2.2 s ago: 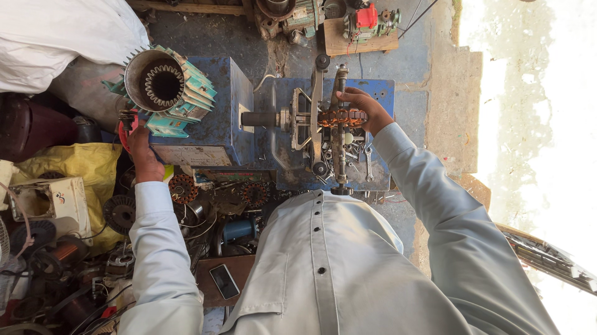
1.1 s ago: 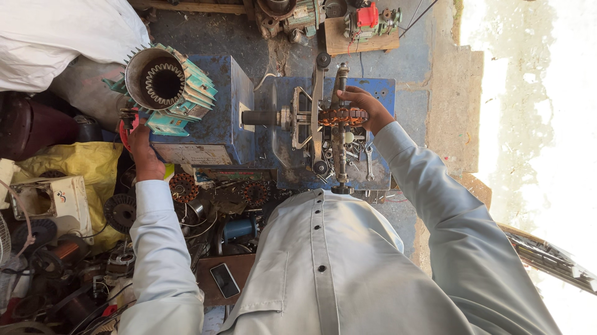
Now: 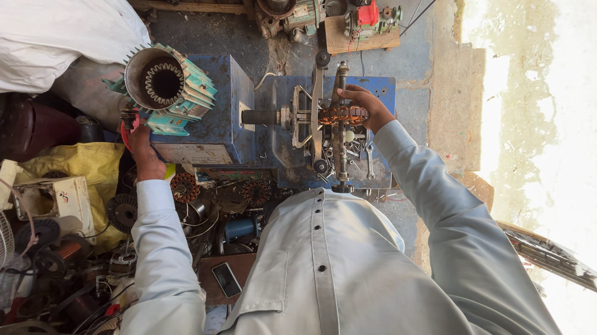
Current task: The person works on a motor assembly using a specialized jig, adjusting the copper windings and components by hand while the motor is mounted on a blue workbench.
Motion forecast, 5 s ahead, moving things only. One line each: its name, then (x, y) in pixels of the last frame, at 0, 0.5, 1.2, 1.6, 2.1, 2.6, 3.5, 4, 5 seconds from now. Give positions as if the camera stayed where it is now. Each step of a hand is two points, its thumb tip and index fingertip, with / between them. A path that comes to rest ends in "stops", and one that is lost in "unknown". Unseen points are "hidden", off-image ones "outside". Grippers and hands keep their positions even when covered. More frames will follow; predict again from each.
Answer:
copper-wound fan stator: (343, 114) (343, 115) (345, 113) (356, 116) (355, 120) (358, 123) (353, 121) (350, 123) (356, 122)
left hand: (142, 126)/(142, 116) (142, 126)/(143, 116) (144, 125)/(140, 117) (140, 127)/(136, 122) (325, 134)/(322, 121) (353, 139)/(350, 139) (354, 136)/(351, 137) (355, 137)/(349, 140) (341, 112)/(335, 106)
right hand: (341, 91)/(344, 87) (341, 91)/(346, 87) (358, 109)/(370, 100) (343, 129)/(364, 107) (350, 124)/(370, 106) (360, 128)/(376, 105) (357, 126)/(358, 112) (357, 124)/(354, 110) (343, 151)/(348, 126)

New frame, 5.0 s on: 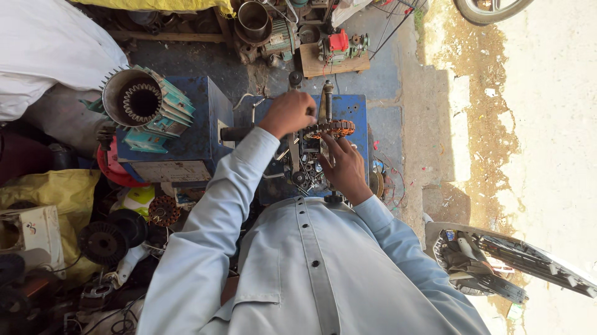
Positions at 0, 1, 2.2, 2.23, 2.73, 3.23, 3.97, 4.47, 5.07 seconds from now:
copper-wound fan stator: (331, 129) (327, 130) (320, 128) (320, 130) (318, 128) (323, 129) (328, 131) (325, 129) (322, 127)
left hand: (317, 121)/(311, 115) (318, 106)/(314, 98) (323, 84)/(319, 85) (322, 84)/(319, 85) (328, 86)/(323, 82) (332, 120)/(338, 99) (99, 155)/(101, 157) (206, 191)/(212, 199) (257, 182)/(259, 191)
right hand: (320, 156)/(323, 133) (362, 122)/(361, 113) (334, 122)/(326, 121) (333, 123)/(326, 122) (325, 124)/(319, 125) (347, 92)/(331, 96) (340, 91)/(327, 105) (323, 125)/(317, 109) (318, 114)/(314, 106)

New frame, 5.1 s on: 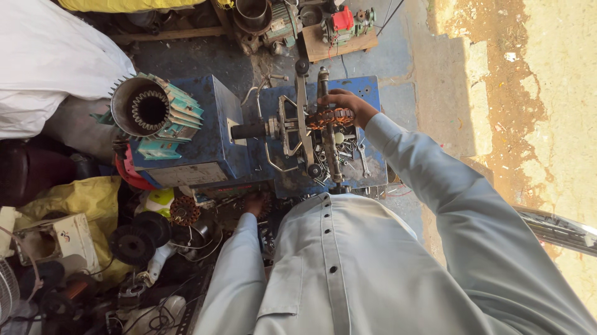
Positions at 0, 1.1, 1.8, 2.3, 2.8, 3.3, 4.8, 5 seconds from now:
left hand: (270, 180)/(272, 189) (136, 155)/(137, 145) (142, 153)/(143, 142) (143, 151)/(145, 142) (142, 153)/(145, 142) (141, 150)/(144, 140) (139, 154)/(142, 145) (138, 155)/(140, 144)

